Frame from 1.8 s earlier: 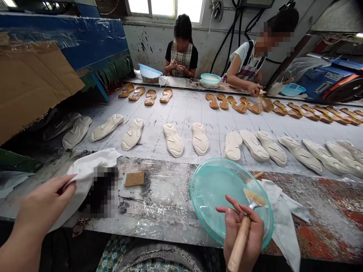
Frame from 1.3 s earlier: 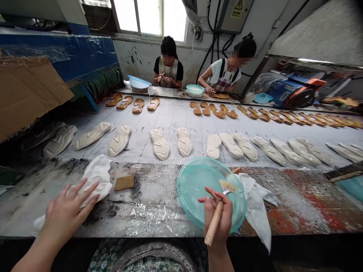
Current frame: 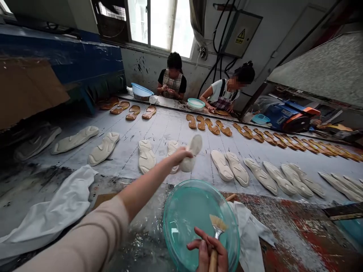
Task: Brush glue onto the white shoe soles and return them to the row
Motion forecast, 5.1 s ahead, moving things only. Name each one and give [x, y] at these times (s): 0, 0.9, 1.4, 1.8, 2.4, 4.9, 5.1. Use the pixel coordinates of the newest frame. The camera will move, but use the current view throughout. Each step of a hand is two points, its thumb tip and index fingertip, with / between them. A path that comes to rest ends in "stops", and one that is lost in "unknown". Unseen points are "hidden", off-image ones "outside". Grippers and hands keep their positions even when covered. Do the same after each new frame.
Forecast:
wooden-handled glue brush: hidden [213, 258] [214, 260] [216, 264] [206, 235] outside outside
white cloth: [54, 212] [45, 214] [37, 221] [24, 231] stops
white shoe sole: [192, 153] [128, 236] [128, 236] [128, 236] [121, 224] [125, 205] [126, 201]
left hand: [194, 155]/[192, 154] [93, 175]/[89, 176] unknown

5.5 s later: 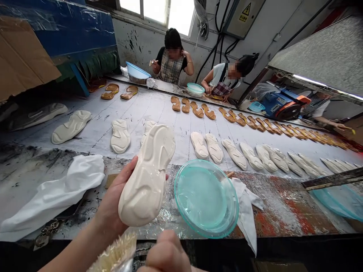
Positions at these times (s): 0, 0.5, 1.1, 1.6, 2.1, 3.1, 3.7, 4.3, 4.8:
wooden-handled glue brush: [122, 263] [178, 242] [210, 236] [223, 205] [205, 192] [192, 246] [184, 238] [165, 254] [149, 234]
white shoe sole: [147, 175] [146, 178] [152, 201] [144, 209] [122, 215] [146, 198] [145, 177] [137, 157] [135, 157]
left hand: [142, 161]/[163, 166] [142, 160]/[159, 169] [157, 187]/[162, 203] [149, 182]/[154, 193] [123, 187]/[142, 186] [144, 168]/[166, 183] [138, 162]/[140, 177] [133, 152]/[141, 149] [113, 135]/[135, 136]
right hand: [131, 263]/outside [169, 242]/[167, 230] [186, 220]/[182, 215] [200, 184]/[205, 180] [189, 190]/[192, 198] [167, 232]/[159, 232] [168, 228]/[164, 224] [165, 238]/[155, 236] [152, 249]/[134, 234]

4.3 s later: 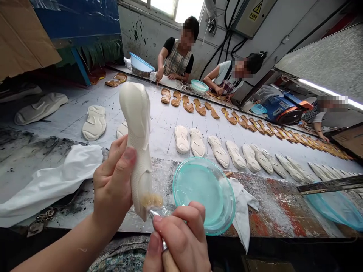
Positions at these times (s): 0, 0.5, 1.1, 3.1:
wooden-handled glue brush: [164, 249] [148, 228] [156, 234] [221, 216]
white shoe sole: [138, 150] [136, 151] [142, 159] [142, 123]
white shoe sole: [181, 139] [181, 139] [181, 139] [168, 134]
left hand: [136, 143]/[144, 141] [115, 125]/[137, 128] [133, 134]/[153, 133] [168, 129]/[164, 128]
right hand: [164, 233]/[154, 230] [150, 243]/[133, 227] [151, 230]/[141, 218] [204, 200]/[202, 196]

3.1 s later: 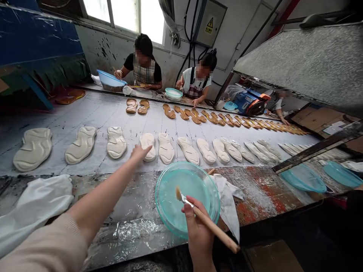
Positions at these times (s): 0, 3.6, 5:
wooden-handled glue brush: [204, 218] [172, 248] [187, 199]
white shoe sole: [147, 146] [119, 218] hidden
left hand: [146, 141]/[142, 141] [125, 207]/[131, 210] unknown
right hand: [186, 207]/[186, 202] [163, 238]/[154, 235] [174, 195]/[176, 205]

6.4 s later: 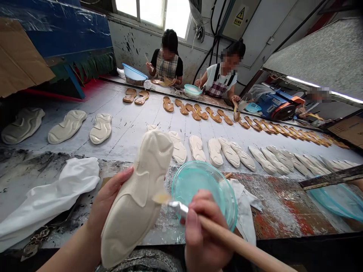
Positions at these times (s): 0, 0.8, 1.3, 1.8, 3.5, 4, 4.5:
wooden-handled glue brush: [213, 227] [159, 251] [168, 250] [203, 214] [232, 220] [225, 207] [205, 197]
white shoe sole: [139, 198] [124, 161] [132, 174] [132, 180] [113, 129] stops
white shoe sole: [197, 148] [197, 148] [197, 148] [197, 148] [197, 148] [189, 145] [182, 163]
left hand: [138, 170]/[151, 170] [118, 149]/[126, 145] [122, 149]/[143, 140] [126, 152]/[145, 144] [146, 129]/[143, 127] [186, 140]/[182, 139] [161, 162]/[162, 155]
right hand: [189, 206]/[184, 210] [158, 247]/[149, 240] [138, 250]/[153, 228] [176, 206]/[168, 211] [218, 203]/[214, 199] [213, 196]/[208, 197] [193, 191]/[194, 203]

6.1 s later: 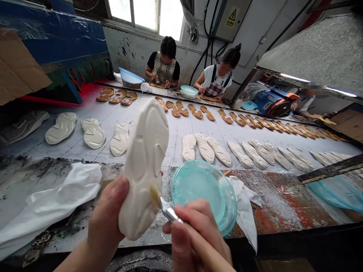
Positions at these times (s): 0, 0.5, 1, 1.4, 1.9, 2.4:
wooden-handled glue brush: hidden hidden [162, 256] [194, 241] [218, 214] [203, 194]
white shoe sole: [144, 168] [132, 177] [133, 185] [137, 210] [147, 203] [116, 213]
left hand: [130, 175]/[142, 172] [129, 162]/[150, 166] [132, 164]/[149, 170] [148, 190]/[155, 193] [149, 198]/[150, 207] [114, 187]/[133, 185]

